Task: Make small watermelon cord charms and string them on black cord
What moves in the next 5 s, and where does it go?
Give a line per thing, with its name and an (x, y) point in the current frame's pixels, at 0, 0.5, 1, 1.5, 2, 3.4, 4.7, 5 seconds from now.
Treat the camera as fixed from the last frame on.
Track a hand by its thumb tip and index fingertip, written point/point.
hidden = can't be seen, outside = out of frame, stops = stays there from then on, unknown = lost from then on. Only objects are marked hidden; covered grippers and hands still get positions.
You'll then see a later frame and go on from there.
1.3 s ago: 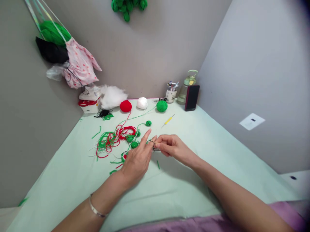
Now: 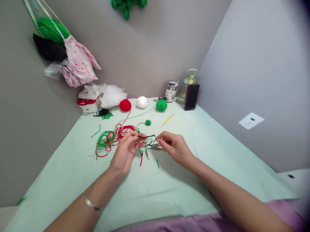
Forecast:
black yarn strand: (151, 136) (153, 141) (155, 141) (157, 143) (151, 136) (152, 143) (152, 141) (154, 144)
left hand: (139, 136)/(137, 137) (153, 143)/(151, 147) (154, 150)/(151, 154) (158, 153)/(157, 155) (143, 136)/(146, 129) (145, 136)/(149, 137) (156, 147)/(153, 149) (158, 150)/(155, 155)
right hand: (158, 140)/(158, 144) (157, 143)/(157, 147) (158, 140)/(158, 144) (159, 137)/(160, 141) (159, 139)/(161, 142) (153, 146)/(152, 146) (156, 142)/(155, 146) (159, 138)/(157, 140)

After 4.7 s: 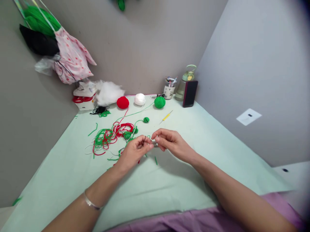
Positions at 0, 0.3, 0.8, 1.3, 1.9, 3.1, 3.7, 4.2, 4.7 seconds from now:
black yarn strand: (150, 139) (152, 141) (146, 135) (151, 139) (154, 141) (162, 134) (160, 145) (164, 144) (148, 135)
left hand: (154, 145)/(152, 146) (156, 147)/(153, 152) (141, 131)/(143, 136) (151, 139)/(151, 146) (157, 146)/(160, 147) (111, 137)/(110, 140) (142, 143)/(140, 148) (148, 141)/(148, 146) (140, 130)/(141, 134)
right hand: (154, 139)/(153, 143) (157, 135)/(155, 137) (168, 125)/(164, 122) (158, 145)/(149, 147) (160, 138)/(160, 140) (189, 113)/(186, 113) (172, 125)/(167, 127) (158, 135)/(160, 139) (154, 140)/(155, 144)

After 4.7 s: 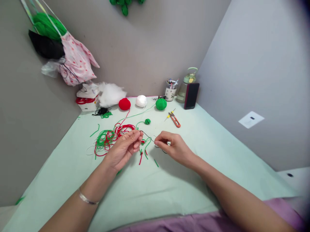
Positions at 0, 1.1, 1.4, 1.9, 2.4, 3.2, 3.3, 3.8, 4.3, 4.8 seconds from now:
black yarn strand: (150, 137) (164, 141) (162, 151) (164, 153) (164, 157) (178, 142) (179, 145) (180, 145) (174, 157) (170, 164)
crocheted watermelon slice charm: (143, 142) (143, 142) (143, 142) (143, 142) (143, 142) (143, 142) (143, 142) (142, 142) (142, 142) (150, 140)
metal sewing needle: hidden hidden hidden (177, 119) (178, 119) (211, 101) (213, 101) (198, 103) (165, 126) (156, 140)
left hand: (141, 132)/(142, 136) (121, 167)/(124, 172) (149, 145)/(149, 146) (158, 149)/(164, 146) (166, 159)/(172, 161) (162, 163)/(157, 174) (162, 169)/(157, 182) (142, 143)/(144, 144) (142, 142)/(144, 142) (150, 137)/(150, 136)
right hand: (156, 142)/(156, 146) (179, 119)/(175, 116) (180, 120)/(177, 120) (177, 125)/(175, 126) (178, 124)/(176, 126) (207, 105)/(210, 104) (209, 105)/(213, 104) (196, 109)/(196, 107) (168, 124)/(166, 128) (160, 139)/(157, 141)

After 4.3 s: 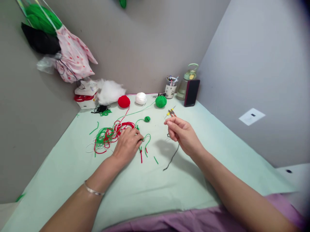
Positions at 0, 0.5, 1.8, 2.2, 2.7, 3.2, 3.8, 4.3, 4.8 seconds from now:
black yarn strand: (174, 155) (171, 161) (168, 165) (171, 161) (170, 161) (169, 163) (168, 164) (169, 163) (171, 139)
crocheted watermelon slice charm: (141, 139) (149, 137) (151, 140) (152, 140) (153, 140) (153, 141) (155, 147) (155, 149) (158, 155)
metal sewing needle: (165, 123) (156, 137) (154, 138) (156, 140) hidden hidden hidden hidden hidden
left hand: (142, 140)/(144, 140) (150, 135)/(150, 133) (151, 139)/(150, 139) (153, 139)/(154, 139) (153, 140)/(152, 138) (155, 141)/(153, 141) (158, 148)/(152, 148) (162, 152)/(156, 147) (162, 153)/(156, 152)
right hand: (168, 121)/(167, 125) (160, 136)/(157, 139) (160, 140)/(154, 143) (160, 139)/(156, 142) (157, 139)/(157, 143) (157, 140)/(155, 140) (154, 141)/(153, 144) (154, 142)/(154, 145) (182, 114)/(188, 117)

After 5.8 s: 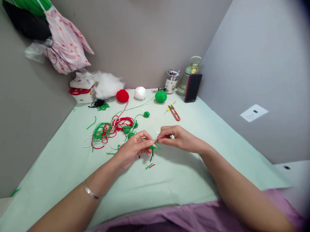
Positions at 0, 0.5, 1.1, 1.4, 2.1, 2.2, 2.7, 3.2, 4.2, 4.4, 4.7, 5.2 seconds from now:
black yarn strand: (156, 142) (167, 137) (170, 136) (162, 140) (167, 138) (163, 140) (162, 141) (158, 139) (149, 134) stops
crocheted watermelon slice charm: (153, 146) (152, 147) (152, 147) (150, 140) (147, 134) (148, 134) (148, 134) (149, 136) (146, 138) (151, 140) (149, 138) (153, 138)
metal sewing needle: hidden hidden hidden hidden (162, 125) (156, 131) (154, 134) (153, 135) (151, 136) hidden hidden hidden
left hand: (156, 141)/(151, 143) (157, 142)/(150, 144) (156, 142)/(150, 144) (153, 137)/(148, 137) (149, 133)/(145, 131) (149, 134)/(144, 131) (149, 135)/(144, 133) (153, 139)/(145, 136) (148, 135)/(142, 131) (152, 138)/(146, 134) (152, 137)/(146, 133) (143, 127)/(142, 127)
right hand: (159, 141)/(158, 144) (164, 130)/(166, 135) (165, 126)/(167, 131) (160, 136)/(162, 135) (166, 125)/(162, 124) (162, 130)/(160, 132) (158, 135)/(158, 139) (157, 137)/(158, 145) (155, 138)/(151, 140) (155, 139)/(152, 138) (150, 140)/(151, 142) (155, 136)/(156, 140)

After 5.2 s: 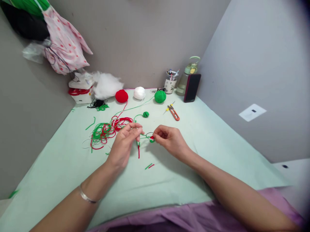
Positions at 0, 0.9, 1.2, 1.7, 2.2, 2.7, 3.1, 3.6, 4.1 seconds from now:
black yarn strand: (149, 133) hidden hidden (157, 145) (156, 145) (157, 150) (165, 131) (161, 145) (162, 142)
left hand: (142, 127)/(141, 127) (147, 140)/(144, 138) (147, 140)/(147, 135) (152, 141)/(149, 139) (148, 135)/(145, 133) (153, 143)/(151, 140) stops
right hand: (155, 136)/(156, 140) (152, 135)/(154, 138) (152, 136)/(153, 138) (157, 137)/(152, 137) (160, 139)/(159, 141) (155, 134)/(156, 135) (185, 107)/(190, 111) (158, 136)/(153, 135) (162, 132)/(162, 135)

